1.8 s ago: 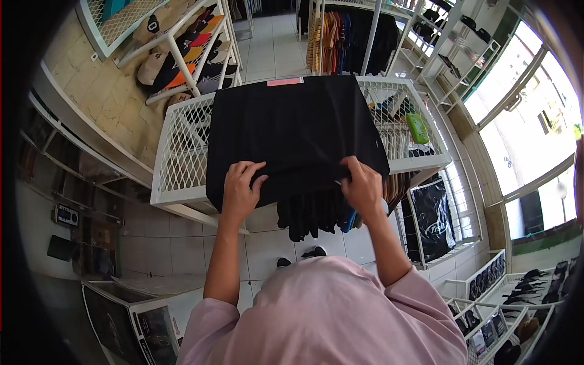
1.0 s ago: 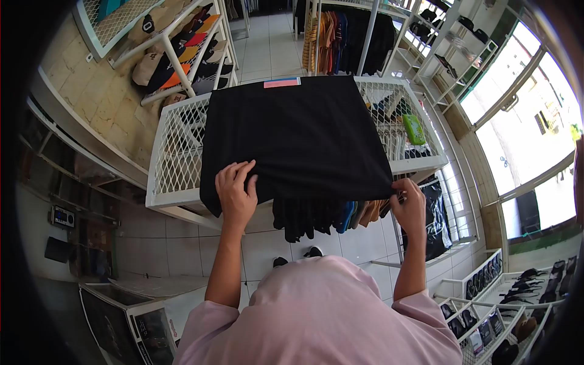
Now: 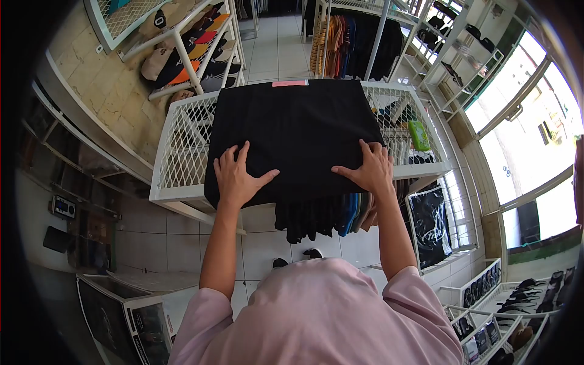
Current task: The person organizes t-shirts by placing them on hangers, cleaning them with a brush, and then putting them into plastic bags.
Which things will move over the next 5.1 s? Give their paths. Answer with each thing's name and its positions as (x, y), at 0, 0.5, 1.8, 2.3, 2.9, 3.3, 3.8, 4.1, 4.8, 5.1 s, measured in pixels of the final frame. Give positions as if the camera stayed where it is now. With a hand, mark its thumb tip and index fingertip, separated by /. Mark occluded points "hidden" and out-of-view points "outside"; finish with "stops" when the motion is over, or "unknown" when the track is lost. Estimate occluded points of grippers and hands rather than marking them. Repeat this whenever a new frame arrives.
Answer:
black t-shirt with blue and pink print: (297, 139) (296, 138) (294, 142) (294, 141) (294, 146) (294, 161) (294, 154) (293, 152) (289, 146) (288, 145)
left hand: (276, 173)/(246, 145) (236, 192)/(234, 183) (273, 181)/(256, 170) (274, 183)/(240, 148) (232, 204)/(229, 201) (261, 190)/(251, 194) (271, 178)/(254, 159) (272, 180)/(255, 157) (280, 184)/(254, 145) (282, 179)/(255, 144)
right hand: (335, 170)/(363, 144) (370, 182)/(368, 168) (342, 176)/(356, 166) (342, 177)/(368, 143) (381, 188)/(378, 184) (363, 173)/(367, 175) (352, 166)/(365, 152) (350, 167)/(367, 151) (292, 94)/(297, 91) (298, 97)/(306, 90)

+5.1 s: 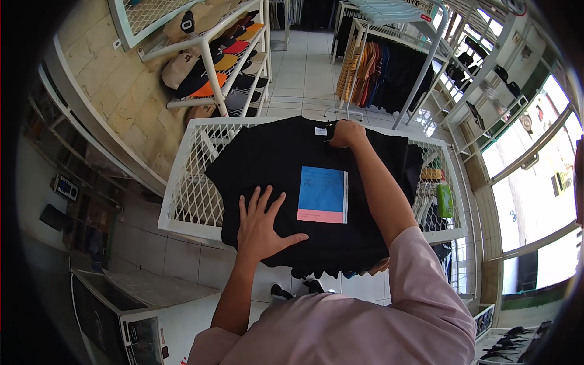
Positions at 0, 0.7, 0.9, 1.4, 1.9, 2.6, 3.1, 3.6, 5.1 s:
black t-shirt with blue and pink print: (315, 198) (316, 200) (318, 210) (307, 333) (230, 363) outside outside stops
white hanger with red logo: (330, 135) (329, 96) (330, 96) (223, 289) (151, 344) (144, 350) (140, 342) (144, 330) (145, 336)
left hand: (307, 240)/(281, 196) (306, 241)/(279, 197) (301, 233)/(281, 200) (212, 265)/(178, 250) (164, 357)/(146, 356) (155, 359)/(145, 362) (152, 352)/(140, 352) (156, 342)/(147, 344) (154, 350)/(138, 337)
right hand: (332, 142)/(340, 134) (330, 54)/(332, 51) (335, 32)/(333, 28) (112, 292)/(100, 266) (178, 342)/(175, 321) (184, 360)/(185, 347) (170, 351)/(176, 346) (176, 353)/(170, 343) (172, 343)/(162, 341)

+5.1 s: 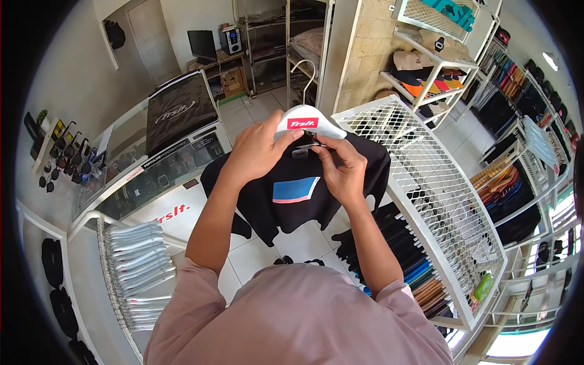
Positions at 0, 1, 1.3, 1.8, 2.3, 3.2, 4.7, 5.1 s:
black t-shirt with blue and pink print: (296, 187) (403, 243) (431, 275) (428, 253) (315, 207) (257, 188) (251, 179) (257, 172)
white hanger with red logo: (303, 123) (437, 211) (464, 251) (443, 211) (291, 148) (228, 144) (244, 165) (243, 168)
green cleaning brush: (484, 287) (484, 287) (484, 287) (490, 270) (410, 194) (351, 165) (303, 156) (315, 151)
left hand: (300, 133)/(281, 121) (446, 226)/(434, 209) (469, 260)/(459, 246) (454, 222)/(440, 211) (303, 147)/(293, 154) (233, 138)/(233, 150) (246, 170)/(250, 156) (230, 171)/(247, 151)
right hand: (317, 147)/(318, 137) (446, 258)/(454, 252) (483, 286)/(484, 286) (489, 271)/(498, 271) (398, 195)/(425, 193) (338, 167)/(366, 153) (296, 167)/(312, 140) (306, 160)/(323, 134)

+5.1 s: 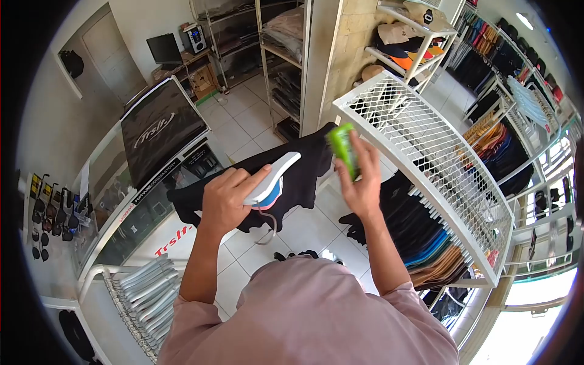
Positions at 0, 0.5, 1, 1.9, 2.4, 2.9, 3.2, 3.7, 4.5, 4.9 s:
black t-shirt with blue and pink print: (283, 187) (262, 179) (262, 177) (296, 217) (312, 225) (291, 211) (287, 224) (287, 221) (302, 219) (303, 213)
white hanger with red logo: (266, 186) (270, 196) (266, 194) (282, 181) (280, 160) (242, 184) (243, 196) (245, 190) (275, 176) (279, 183)
green cleaning brush: (344, 151) (321, 156) (329, 145) (340, 198) (315, 207) (354, 141) (315, 165) (341, 148) (340, 168) (347, 159)
left hand: (248, 192)/(267, 165) (255, 201)/(275, 181) (255, 203)/(267, 181) (292, 197)/(281, 176) (293, 164)/(283, 159) (235, 184)/(247, 185) (236, 196)/(245, 196) (241, 190)/(249, 195) (270, 175)/(274, 178) (289, 192)/(285, 179)
right hand: (336, 162)/(352, 132) (320, 169)/(325, 139) (329, 155)/(336, 134) (340, 227)/(332, 187) (309, 225)/(317, 188) (339, 144)/(362, 130) (306, 177)/(327, 145) (326, 157)/(352, 135) (334, 180)/(359, 149) (339, 173)/(356, 137)

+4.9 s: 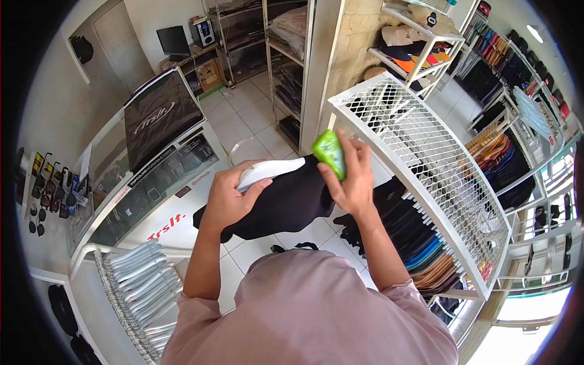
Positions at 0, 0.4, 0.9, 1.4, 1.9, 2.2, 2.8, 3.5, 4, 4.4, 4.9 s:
black t-shirt with blue and pink print: (281, 203) (272, 198) (256, 172) (253, 170) (299, 186) (324, 201) (342, 217) (358, 200) (368, 191) (374, 200) (385, 212)
white hanger with red logo: (259, 172) (268, 181) (271, 176) (272, 181) (298, 184) (316, 183) (353, 190) (380, 179) (396, 161) hidden hidden
green cleaning brush: (330, 153) (343, 144) (319, 146) (327, 137) (391, 151) (447, 178) (451, 188) stops
left hand: (268, 181)/(265, 168) (253, 191)/(271, 168) (247, 185)/(270, 165) (257, 187)/(274, 171) (281, 189)/(297, 174) (317, 189)/(314, 179) (350, 205)/(355, 191) (368, 193)/(370, 183) (372, 191)/(374, 185) (381, 197)/(385, 186) (392, 211)/(397, 201)
right hand: (320, 166)/(340, 131) (335, 151)/(353, 123) (311, 159)/(324, 130) (328, 145)/(334, 123) (388, 156)/(398, 144) (446, 180)/(458, 175) (351, 232)/(360, 224) (353, 204)/(358, 199) (369, 192)/(373, 188) (377, 206)/(388, 201) (387, 225)/(398, 219)

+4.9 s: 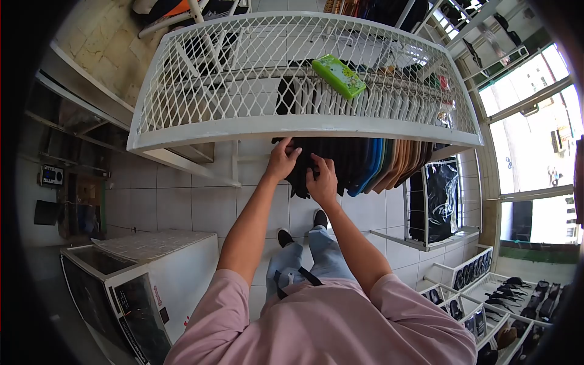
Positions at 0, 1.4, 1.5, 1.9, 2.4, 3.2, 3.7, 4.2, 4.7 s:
green cleaning brush: (339, 77) (339, 77) (339, 77) (339, 77) (339, 77) (339, 77) (339, 77) (339, 77) (364, 79)
black plastic bag with white logo: (438, 201) (443, 209) (440, 209) (444, 208) (491, 199) (514, 209) (445, 79) (231, 75) (251, 67)
left hand: (300, 150)/(296, 136) (438, 218)/(431, 211) (437, 216)/(430, 209) (431, 214)/(424, 209) (451, 204)/(445, 210) (493, 194)/(491, 187) (421, 72)/(399, 29) (204, 42)/(183, 25) (356, 92)/(346, 61)
right hand: (309, 171)/(313, 154) (453, 212)/(455, 210) (454, 209)/(459, 207) (459, 203)/(461, 204) (490, 221)/(492, 221) (525, 236)/(526, 238) (474, 142)/(473, 129) (285, 50)/(296, 32) (367, 98)/(376, 71)

